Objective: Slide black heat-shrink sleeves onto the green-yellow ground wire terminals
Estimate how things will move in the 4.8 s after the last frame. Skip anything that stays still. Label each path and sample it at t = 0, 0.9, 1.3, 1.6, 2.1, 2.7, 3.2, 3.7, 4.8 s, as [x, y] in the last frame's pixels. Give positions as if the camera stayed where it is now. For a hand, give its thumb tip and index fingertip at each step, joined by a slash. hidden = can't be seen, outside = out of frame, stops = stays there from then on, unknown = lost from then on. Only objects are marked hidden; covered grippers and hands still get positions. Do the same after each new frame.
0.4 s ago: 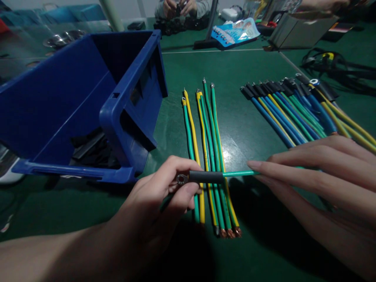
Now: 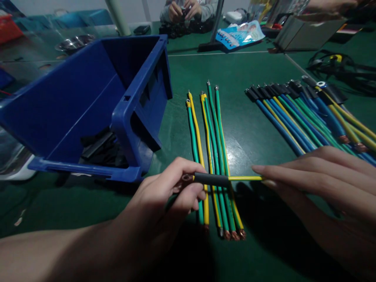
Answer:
thin green-yellow wire with ring terminal: [256, 179] [259, 177] [260, 174] [258, 174] [265, 171] [263, 174] [264, 170] [271, 186] [263, 175]
black heat-shrink sleeve: [211, 180] [212, 177] [213, 174] [214, 176] [219, 176] [219, 174] [221, 173] [220, 181] [213, 177]
left hand: [192, 183]/[201, 180] [198, 186]/[200, 169] unknown
right hand: [265, 181]/[253, 173] [270, 177]/[255, 176] [271, 176]/[260, 174] [267, 175]/[256, 174] [274, 171]/[267, 175] [274, 169]/[269, 173] [276, 171]/[274, 173] [286, 191]/[274, 182] [278, 173]/[268, 174]

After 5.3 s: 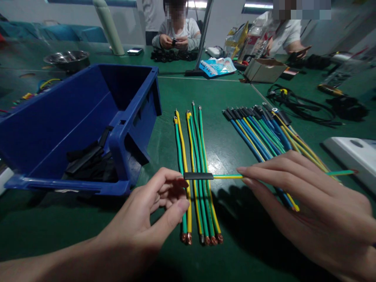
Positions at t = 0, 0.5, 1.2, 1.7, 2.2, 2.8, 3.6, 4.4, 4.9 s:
thin green-yellow wire with ring terminal: [240, 177] [246, 152] [256, 163] [242, 167] [244, 166] [241, 159] [254, 155] stops
black heat-shrink sleeve: [199, 176] [217, 132] [231, 109] [219, 119] [221, 118] [223, 116] stops
thick green-yellow wire with yellow-collared terminal: [181, 168] [181, 168] [181, 168] [181, 168] [181, 168] [181, 168] [181, 168] [186, 172] [187, 174]
left hand: [190, 198]/[187, 190] [187, 202]/[190, 211] [187, 202]/[188, 209] unknown
right hand: [249, 176]/[240, 176] [254, 167]/[242, 161] [245, 162]/[236, 133] [235, 169]/[226, 144] [241, 166]/[230, 166] [241, 160]/[231, 155] [215, 230]/[213, 164] [211, 263]/[196, 177] [212, 262]/[198, 180]

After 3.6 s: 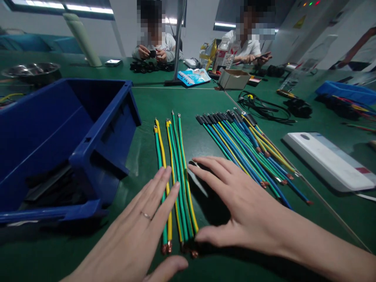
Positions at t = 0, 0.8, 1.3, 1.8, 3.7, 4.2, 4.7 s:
thick green-yellow wire with yellow-collared terminal: [161, 166] [167, 180] [167, 182] [167, 186] [208, 194] [214, 194] [237, 168]
left hand: [176, 241]/[180, 187] [173, 249]/[174, 184] [178, 264]/[174, 188] [175, 252]/[172, 193] unknown
right hand: [192, 235]/[190, 169] [193, 270]/[175, 184] [193, 269]/[177, 187] [193, 259]/[177, 194] [210, 173]/[189, 162] [210, 173]/[209, 189] [222, 161]/[219, 168]

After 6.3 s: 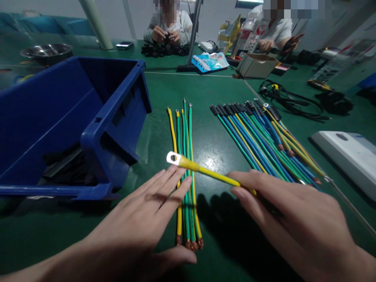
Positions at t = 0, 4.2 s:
thick green-yellow wire with yellow-collared terminal: [250, 190] [244, 209]
left hand: [194, 257]/[189, 180] [146, 210]/[155, 194]
right hand: [232, 191]/[225, 192] [231, 210]/[214, 198]

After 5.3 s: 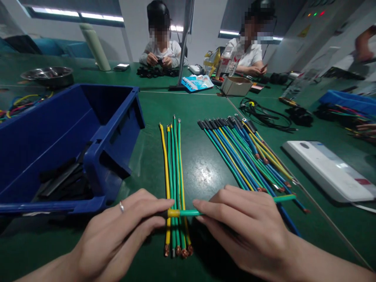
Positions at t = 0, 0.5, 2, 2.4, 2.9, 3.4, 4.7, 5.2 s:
black heat-shrink sleeve: [161, 213] [172, 209] [179, 210] [176, 214] [173, 211] [174, 213] [178, 208] [178, 210]
left hand: [159, 222]/[176, 207] [161, 217]/[168, 200] [160, 212]/[163, 231] [165, 217]/[165, 224] [160, 207]/[153, 242] [161, 209]/[156, 240] [163, 210]/[159, 233] [162, 210]/[159, 234]
right hand: [202, 217]/[195, 211] [207, 208]/[200, 206] [195, 215]/[190, 204] [195, 218]/[189, 208] [198, 213]/[191, 203] [196, 215]/[189, 207] [202, 209]/[190, 205] [201, 213]/[190, 206]

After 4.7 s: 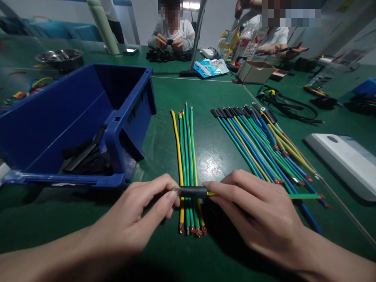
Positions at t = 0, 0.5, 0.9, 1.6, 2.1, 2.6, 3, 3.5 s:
left hand: [179, 192]/[174, 213] [178, 192]/[174, 213] [178, 189]/[176, 205] [180, 194]/[183, 193] [180, 196]/[189, 187] [176, 194]/[187, 189] [177, 195]/[188, 187] [176, 198]/[181, 190]
right hand: [218, 194]/[206, 190] [218, 198]/[206, 191] [218, 192]/[206, 191] [218, 191]/[207, 192] [217, 192]/[206, 191] [219, 191]/[207, 192] [217, 194]/[211, 193] [216, 196]/[211, 196]

